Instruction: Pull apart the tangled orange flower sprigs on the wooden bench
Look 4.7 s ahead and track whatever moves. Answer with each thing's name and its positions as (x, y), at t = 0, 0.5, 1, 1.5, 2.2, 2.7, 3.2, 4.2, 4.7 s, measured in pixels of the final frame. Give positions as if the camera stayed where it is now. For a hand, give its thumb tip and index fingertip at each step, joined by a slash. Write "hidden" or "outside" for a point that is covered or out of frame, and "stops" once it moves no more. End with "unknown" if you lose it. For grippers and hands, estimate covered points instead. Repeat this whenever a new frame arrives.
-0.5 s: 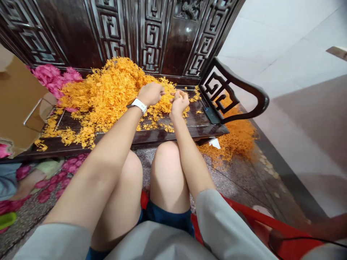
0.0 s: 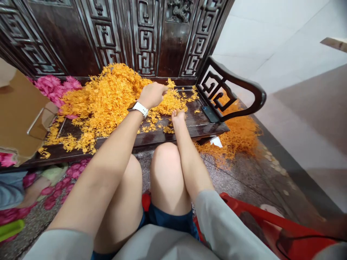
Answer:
orange flower sprig: (171, 97) (163, 92) (164, 104) (161, 97) (154, 92) (151, 89) (159, 90) (162, 100) (157, 98)
left hand: (163, 95)/(164, 98) (154, 100)/(156, 102) (154, 105)/(154, 109) (144, 96)/(145, 98) (146, 83)/(145, 94) (153, 86)/(148, 89) (150, 93)/(145, 93) (155, 105)/(153, 101) (156, 104)/(153, 102)
right hand: (182, 99)/(177, 102) (164, 85)/(164, 93) (171, 90)/(170, 97) (174, 97)/(174, 97) (156, 90)/(162, 92) (148, 93)/(153, 93) (160, 87)/(164, 81) (164, 96)/(168, 94) (155, 92)/(160, 96)

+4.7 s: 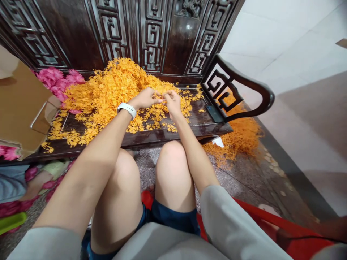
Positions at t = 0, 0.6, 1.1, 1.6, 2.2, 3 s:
orange flower sprig: (163, 97) (163, 92) (158, 97) (162, 91) (161, 76) (207, 110)
left hand: (162, 103)/(159, 101) (145, 96)/(143, 90) (161, 93)/(158, 93) (145, 76)/(147, 73) (126, 58)/(133, 46) (162, 90)/(170, 93)
right hand: (162, 90)/(166, 95) (167, 83)/(171, 90) (155, 95)/(159, 98) (171, 97)/(170, 98) (178, 81)/(173, 81) (198, 109)/(202, 112)

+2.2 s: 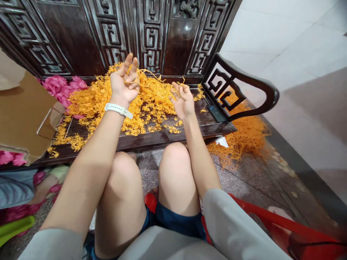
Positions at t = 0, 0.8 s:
orange flower sprig: (160, 79) (207, 111)
left hand: (126, 63)/(132, 51) (161, 93)/(170, 96)
right hand: (177, 83)/(173, 84) (199, 110)/(202, 114)

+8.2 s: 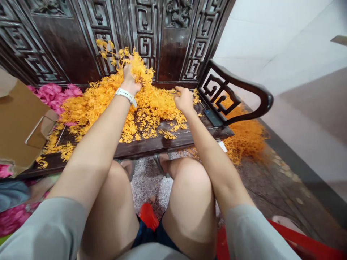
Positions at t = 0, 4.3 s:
left hand: (131, 45)/(139, 63) (127, 57)/(131, 52)

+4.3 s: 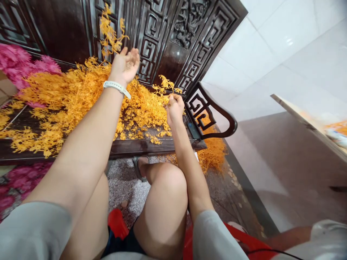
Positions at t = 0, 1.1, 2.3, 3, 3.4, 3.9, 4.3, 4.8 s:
orange flower sprig: (166, 87) (176, 85) (176, 90) (181, 86) (180, 90) (185, 88) (178, 92) (184, 81)
left hand: (131, 52)/(137, 49) (180, 75)/(178, 81) (181, 77)/(174, 84) (166, 71)/(166, 75) (188, 95)/(183, 97) (188, 91)/(188, 94) (181, 86)/(179, 89) unknown
right hand: (170, 94)/(171, 96) (177, 89)/(171, 96) (184, 84)/(170, 89) (189, 79)/(175, 87) (186, 86)/(174, 90) (181, 88)/(183, 92) (180, 89)/(179, 99) (183, 77)/(181, 75)

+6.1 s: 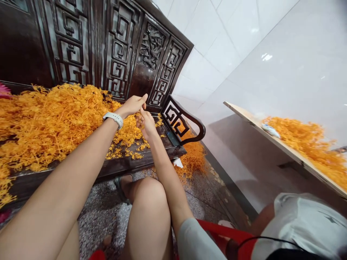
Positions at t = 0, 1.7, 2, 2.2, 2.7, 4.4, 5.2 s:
orange flower sprig: (143, 110) (143, 106) (147, 108) (149, 106) hidden hidden hidden
left hand: (150, 94)/(144, 108) (136, 100)/(135, 92) (146, 100)/(141, 103) (149, 106)/(143, 109) unknown
right hand: (140, 106)/(141, 113) (145, 101)/(139, 105) (143, 107)/(143, 101) (143, 108)/(147, 99) (135, 111)/(143, 99) (129, 115)/(135, 108) (116, 139)/(120, 145)

